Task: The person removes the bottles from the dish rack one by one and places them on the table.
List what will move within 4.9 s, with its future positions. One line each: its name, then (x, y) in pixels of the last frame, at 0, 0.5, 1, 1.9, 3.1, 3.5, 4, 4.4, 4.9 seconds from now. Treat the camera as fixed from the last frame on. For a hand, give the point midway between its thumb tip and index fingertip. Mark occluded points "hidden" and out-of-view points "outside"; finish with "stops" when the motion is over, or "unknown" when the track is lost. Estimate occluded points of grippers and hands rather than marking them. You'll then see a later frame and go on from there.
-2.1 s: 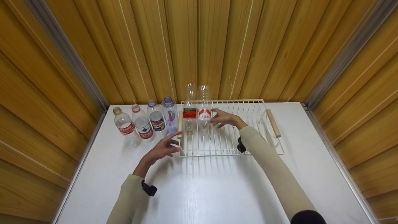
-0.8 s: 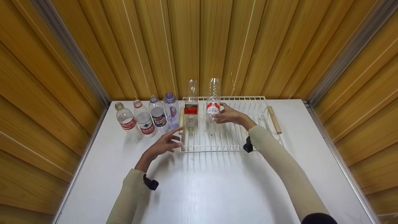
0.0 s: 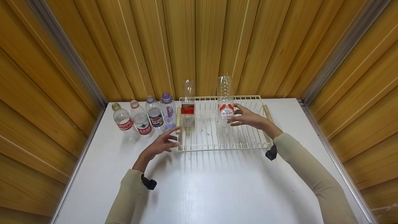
clear bottle with red and white label: (226, 104) (224, 105) (220, 109) (217, 117) (219, 129) (217, 132) (213, 137) (214, 137) (209, 134)
left hand: (182, 137) (182, 138) (182, 137) (182, 137) (180, 137) (188, 134) (203, 140) (205, 140) (198, 139)
right hand: (233, 114) (234, 117) (234, 118) (234, 120) (239, 124) (237, 127) (233, 131) (233, 131) (246, 125)

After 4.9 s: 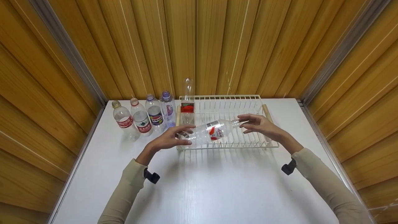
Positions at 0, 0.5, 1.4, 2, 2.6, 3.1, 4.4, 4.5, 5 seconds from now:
clear bottle with red and white label: (208, 133) (193, 121) (166, 125) (147, 130) (127, 140) (114, 140) (112, 129) stops
left hand: (197, 138) (182, 131) (165, 138) (153, 141) (132, 150) (119, 151) (117, 140) (116, 140) (113, 147)
right hand: (245, 125) (263, 116) (276, 119) (274, 123) stops

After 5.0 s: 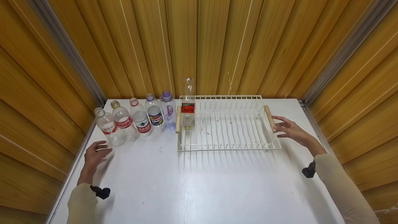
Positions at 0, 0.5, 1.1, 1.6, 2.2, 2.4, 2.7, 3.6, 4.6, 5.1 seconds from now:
left hand: (112, 147) (126, 150) (159, 135) (179, 131) (183, 134) stops
right hand: (276, 124) (276, 124) (277, 124) (277, 123) (277, 123) (277, 123) (280, 119) (233, 112) (201, 116) (193, 114)

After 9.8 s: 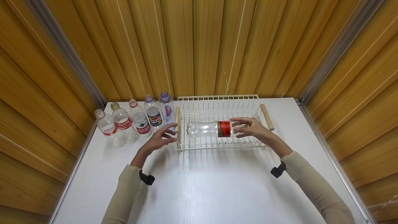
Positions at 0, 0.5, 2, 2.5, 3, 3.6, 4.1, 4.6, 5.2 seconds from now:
clear bottle with red and green label and yellow neck ring: (217, 129) (216, 132) (213, 139) (203, 136) (183, 128) (165, 122) (153, 128) (143, 129) (130, 132)
left hand: (180, 134) (178, 130) (199, 145) (189, 143) (171, 139) (162, 140) (161, 144) (152, 143) (138, 143)
right hand: (235, 128) (236, 129) (234, 135) (249, 128) (271, 119) (276, 122) (275, 126) stops

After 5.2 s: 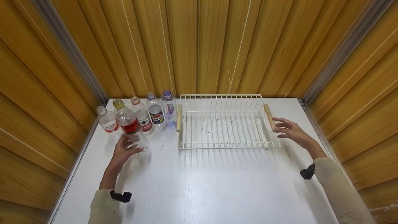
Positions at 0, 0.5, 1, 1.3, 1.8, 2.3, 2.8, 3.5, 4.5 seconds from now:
clear bottle with red and green label and yellow neck ring: (132, 129) (120, 135) (102, 142) (97, 142) (97, 141) (96, 136) stops
left hand: (140, 141) (128, 146) (111, 153) (107, 152) (104, 150) (104, 146) (105, 145) (96, 149) (123, 149)

